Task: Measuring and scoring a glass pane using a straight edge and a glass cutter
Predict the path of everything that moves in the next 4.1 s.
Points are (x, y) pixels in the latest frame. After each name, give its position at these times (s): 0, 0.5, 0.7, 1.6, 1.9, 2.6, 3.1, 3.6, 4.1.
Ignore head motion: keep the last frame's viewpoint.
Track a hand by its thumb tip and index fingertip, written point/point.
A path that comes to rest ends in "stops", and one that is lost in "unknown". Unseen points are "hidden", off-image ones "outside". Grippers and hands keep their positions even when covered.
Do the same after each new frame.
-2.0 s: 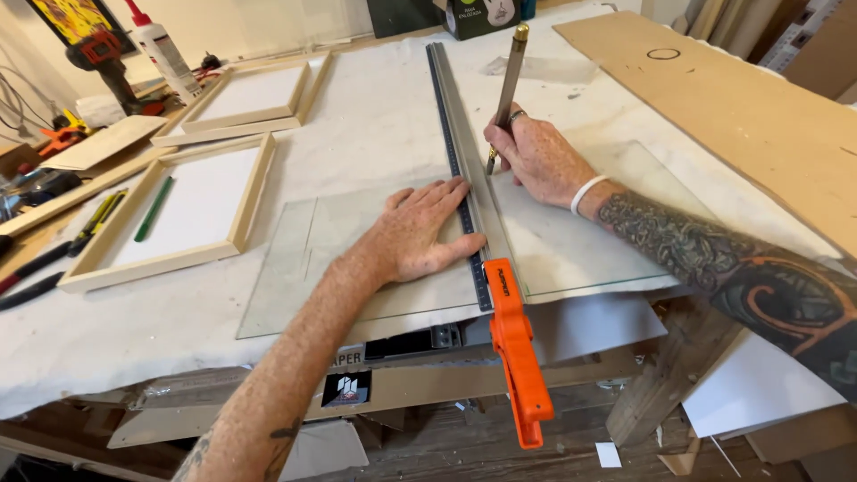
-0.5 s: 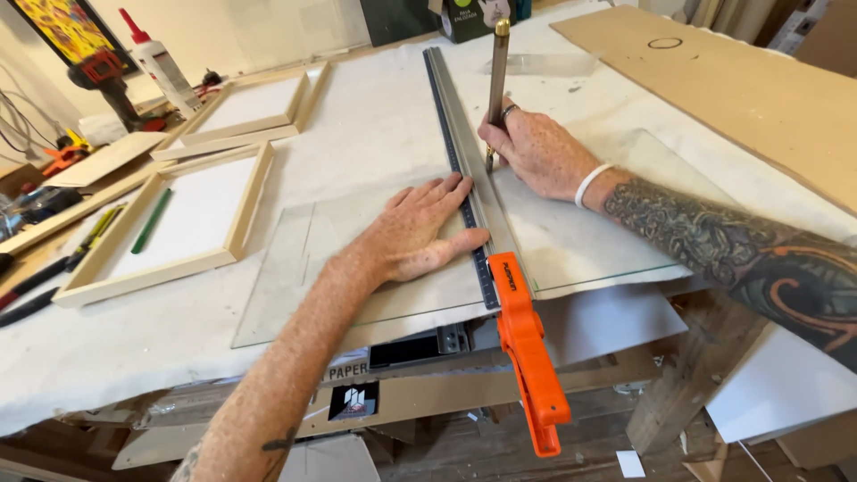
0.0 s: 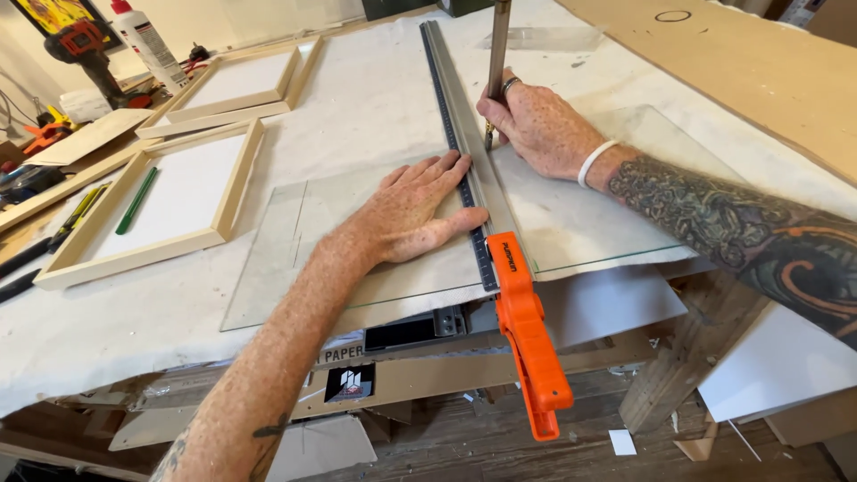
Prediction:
brass-tipped glass cutter: (497, 67) (495, 76) (496, 78) (569, 128) (569, 129) (677, 55) (570, 83) (540, 88) (528, 112)
left hand: (483, 209)/(467, 155) (483, 209)/(467, 156) (483, 210)/(467, 156) (481, 205)/(466, 151) (485, 202)/(469, 150) (489, 202)/(467, 144) (495, 212)/(469, 144) (499, 225)/(469, 152) (499, 230)/(474, 159)
right hand: (480, 103)/(494, 113) (480, 101)/(495, 114) (480, 101)/(491, 111) (542, 185)/(535, 195) (538, 190)/(536, 200) (613, 106)/(595, 121) (520, 106)/(521, 107) (497, 106)/(503, 111) (501, 124)/(500, 124)

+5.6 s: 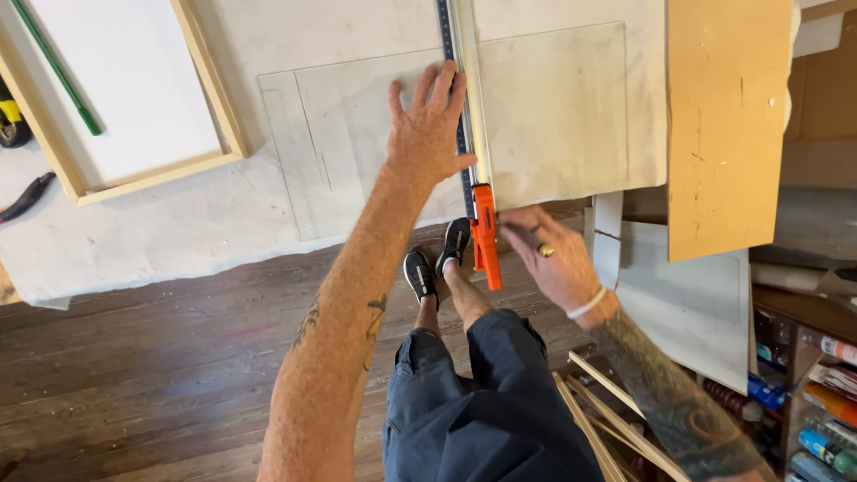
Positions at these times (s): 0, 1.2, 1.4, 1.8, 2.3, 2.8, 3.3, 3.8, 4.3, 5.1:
brass-tipped glass cutter: (526, 237) (528, 193) (518, 132) (522, 32) (521, 51) (517, 52) (530, 189) (515, 97) (586, 84) (563, 63)
right hand: (507, 229)/(503, 217) (505, 191)/(505, 176) (497, 134)/(491, 123) (497, 48)/(493, 37) (488, 52)/(484, 44) (490, 51)/(483, 53) (502, 178)/(496, 166) (491, 94)/(482, 90) (542, 64)/(531, 56) (520, 42)/(509, 50)

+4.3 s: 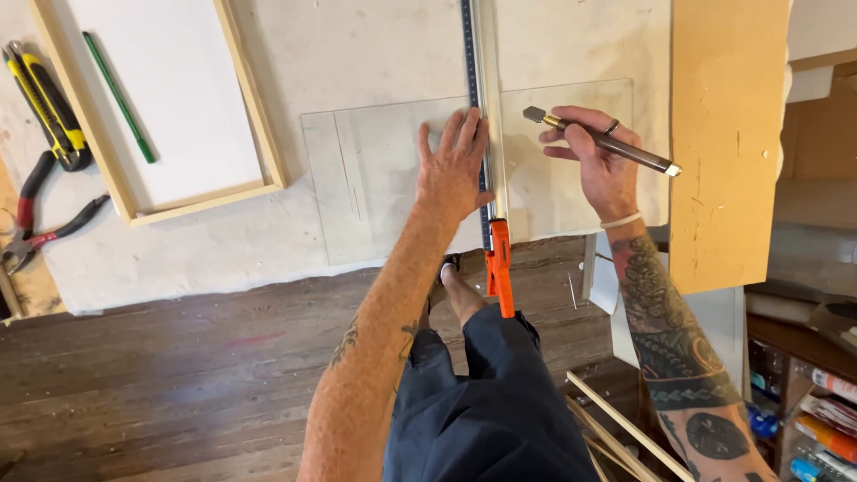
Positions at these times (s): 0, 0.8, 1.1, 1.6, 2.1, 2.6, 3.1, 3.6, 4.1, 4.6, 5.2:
brass-tipped glass cutter: (601, 141) (580, 116) (560, 123) (536, 127) (536, 119) (547, 268) (553, 267) (547, 247) (538, 113) stops
right hand: (563, 121)/(552, 111) (541, 96)/(530, 101) (525, 113)/(522, 107) (508, 113)/(504, 110) (506, 112)/(504, 107) (523, 249)/(520, 242) (531, 247)/(527, 238) (521, 231)/(519, 222) (508, 103)/(503, 109) (504, 99)/(498, 95) (503, 101)/(497, 96)

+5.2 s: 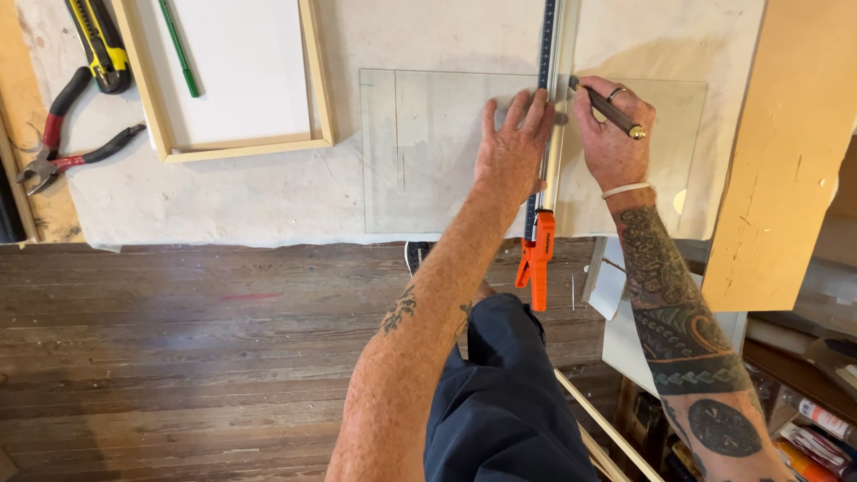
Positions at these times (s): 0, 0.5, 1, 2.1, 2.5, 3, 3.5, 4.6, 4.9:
brass-tipped glass cutter: (609, 108) (609, 106) (606, 124) (660, 364) (786, 235) (765, 133) (793, 135) stops
orange spring clamp: (538, 258) (538, 258) (538, 258) (538, 258) (538, 258) (538, 258) (536, 261) (838, 69) outside
right hand: (584, 90)/(577, 84) (581, 89)/(576, 84) (585, 98)/(576, 99) (612, 337)/(611, 329) (740, 240)/(755, 275) (739, 146)/(756, 169) (538, 284)/(534, 275) (797, 96)/outside (788, 4)/outside

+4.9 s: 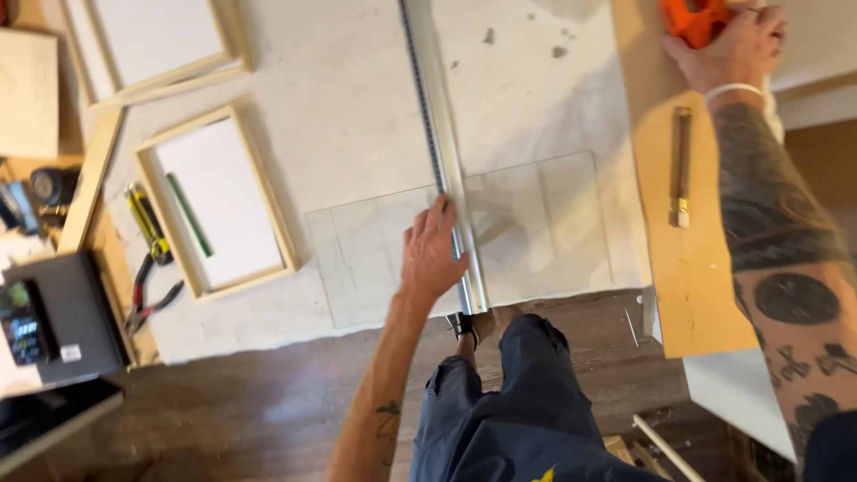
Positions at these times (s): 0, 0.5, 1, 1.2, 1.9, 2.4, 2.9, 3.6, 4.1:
orange spring clamp: (699, 19) (686, 70) (686, 70) (686, 70) (686, 70) (686, 70) (686, 70) hidden hidden
metal straight edge ruler: (439, 134) (439, 134) (430, 175) (431, 188) (549, 182) (584, 149) (572, 259) stops
clear rectangular glass pane: (462, 244) (462, 244) (462, 244) (462, 244) (462, 244) (462, 244) (462, 250) (463, 243) (467, 265)
left hand: (467, 254)/(452, 204) (470, 279)/(441, 257) (456, 274)/(447, 248) (443, 236)/(445, 207) (507, 257)/(493, 231) (414, 322)/(413, 313) (339, 335)/(334, 332) (326, 316)/(332, 325) (394, 328)/(396, 327)
right hand: (665, 48)/(744, 12) (528, 278)/(525, 265) (466, 319)/(468, 318) (464, 308)/(467, 312) (602, 308)/(606, 308) (662, 266)/(665, 264) (584, 294)/(618, 263) (597, 288)/(600, 289) (602, 310)/(599, 307)

